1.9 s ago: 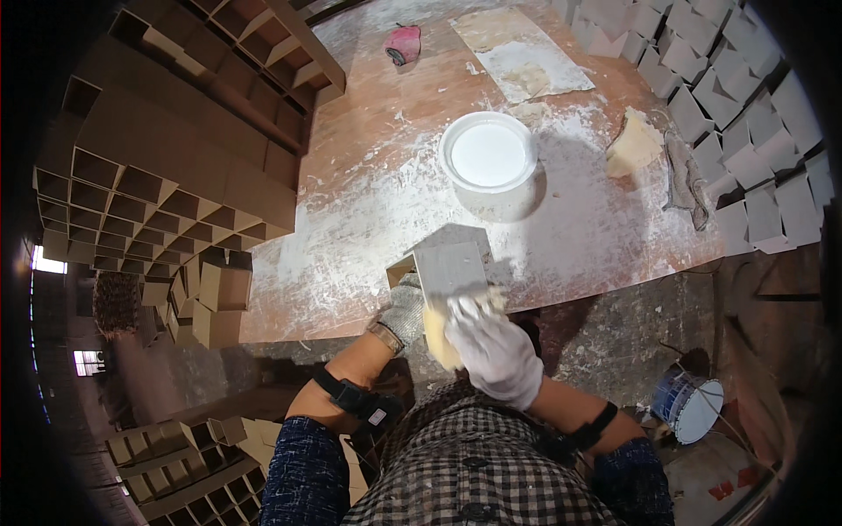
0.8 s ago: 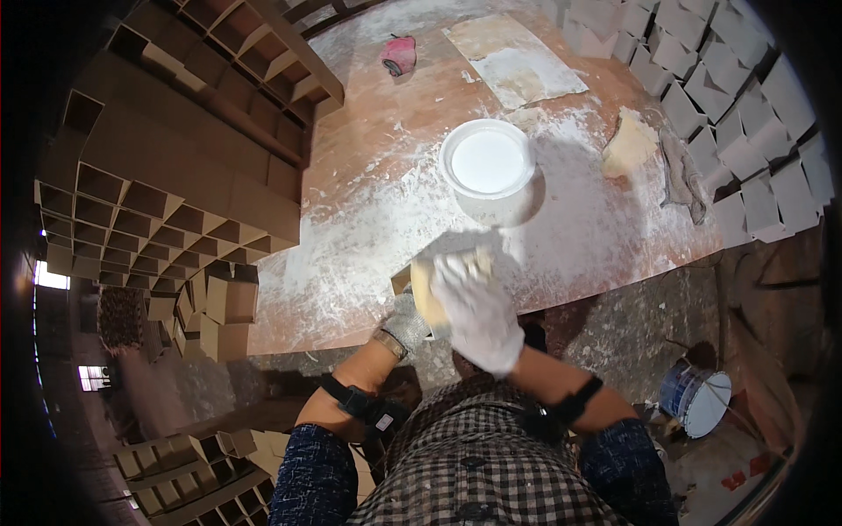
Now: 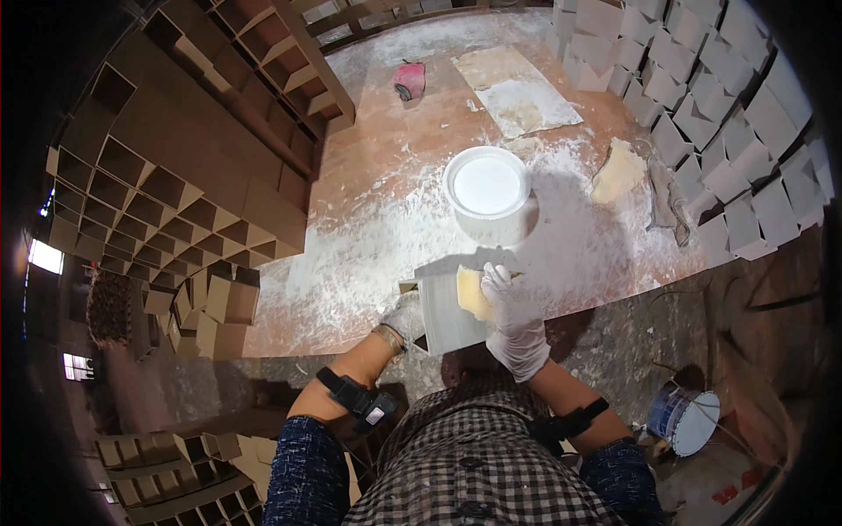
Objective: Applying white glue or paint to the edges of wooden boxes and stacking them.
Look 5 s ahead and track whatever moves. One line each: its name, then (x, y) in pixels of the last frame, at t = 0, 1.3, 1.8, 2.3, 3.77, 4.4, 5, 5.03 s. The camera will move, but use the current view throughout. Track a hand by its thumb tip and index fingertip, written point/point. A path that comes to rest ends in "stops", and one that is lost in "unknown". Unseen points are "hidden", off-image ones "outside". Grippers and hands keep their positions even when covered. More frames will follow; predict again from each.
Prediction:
white-painted open wooden box: (447, 309) (442, 304) (457, 298) (450, 291) (492, 294) (369, 339) (274, 379) (268, 369)
yellow sponge: (476, 292) (448, 273) (459, 251) (514, 264) (578, 263) stops
grey rag: (666, 205) (666, 205) (666, 205) (666, 205) (567, 192) (373, 296) (264, 372) (294, 370)
left hand: (444, 304)/(454, 295) (463, 300)/(464, 284) (458, 297)/(462, 287) (445, 302)/(448, 289) (485, 298)/(477, 276) (374, 333)/(366, 303) (300, 345)/(275, 312) (298, 347)/(273, 316)
right hand: (499, 305)/(490, 283) (462, 294)/(461, 266) (468, 278)/(464, 248) (534, 291)/(525, 253) (585, 198)/(562, 159) (424, 391)/(420, 376) (307, 401)/(287, 400) (316, 401)/(297, 399)

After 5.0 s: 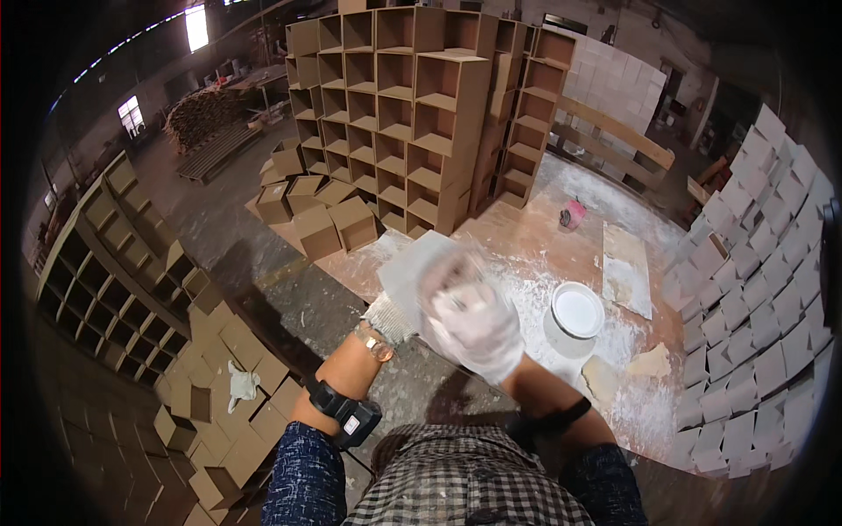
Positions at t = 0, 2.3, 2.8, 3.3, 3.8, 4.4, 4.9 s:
white-painted open wooden box: (416, 276) (354, 267) (375, 261) (453, 226) (458, 259) (558, 306) (665, 339)
grey rag: (454, 289) (461, 354) (450, 321) (447, 363) (542, 278) (644, 316) (728, 365)
left hand: (455, 283)/(462, 254) (360, 270)/(376, 255) (382, 272)/(400, 263) (434, 238)/(451, 235) (470, 279)/(465, 261) (549, 342)/(572, 321) (650, 352)/(660, 332)
right hand: (441, 318)/(441, 305) (448, 354)/(441, 349) (441, 275)/(425, 258) (456, 355)/(439, 337) (548, 257)/(552, 261) (639, 304)/(640, 299) (717, 361)/(717, 332)

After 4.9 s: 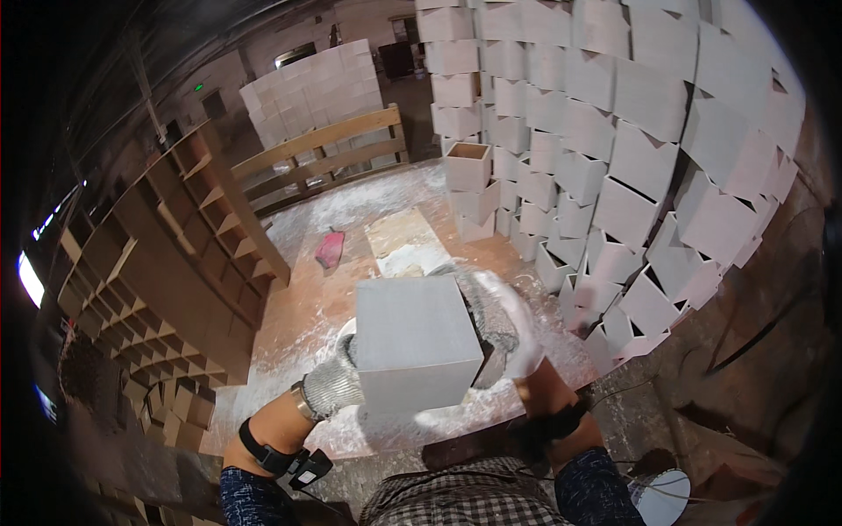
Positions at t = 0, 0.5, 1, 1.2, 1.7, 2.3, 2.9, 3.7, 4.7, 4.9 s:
white-painted open wooden box: (414, 342) (434, 304) (429, 258) (429, 211) (459, 130) (461, 182) (429, 273) (422, 290) hidden hidden
grey rag: (489, 329) (555, 302) (534, 296) (528, 314) (529, 340) (529, 301) (479, 228) (520, 279) (516, 297) (532, 253)
left hand: (398, 374)/(406, 338) (436, 314)/(435, 297) (442, 274)/(442, 257) (443, 232)/(450, 211) (465, 132)/(461, 129) (456, 177)/(459, 174) (451, 264)/(449, 239) (400, 266)/(403, 254) unknown
right hand: (480, 327)/(464, 285) (558, 279)/(551, 273) (537, 280)/(532, 275) (527, 293)/(522, 285) (531, 322)/(527, 324) (535, 286)/(536, 283) (492, 250)/(477, 228) (523, 265)/(503, 254) (516, 289)/(491, 287) (536, 251)/(518, 237)

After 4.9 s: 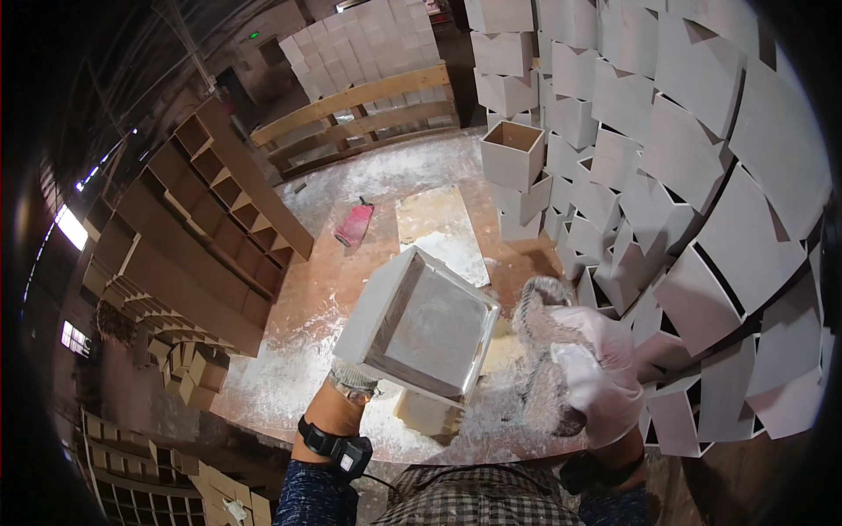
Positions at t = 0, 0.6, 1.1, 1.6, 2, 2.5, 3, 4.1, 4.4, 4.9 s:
white-painted open wooden box: hidden hidden (449, 212) (510, 107) (518, 123) (525, 116) (525, 113) (515, 111) stops
grey rag: (546, 355) (496, 324) (523, 392) (548, 424) (554, 417) (546, 420) (554, 432) (566, 389) stops
right hand: (554, 352)/(535, 324) (498, 362)/(487, 333) (542, 360)/(535, 346) (556, 399)/(553, 403) (561, 397)/(563, 397) (555, 400)/(551, 400) (561, 415)/(562, 410) (558, 403)/(574, 383) (573, 440)/(583, 425) (582, 443)/(593, 430)

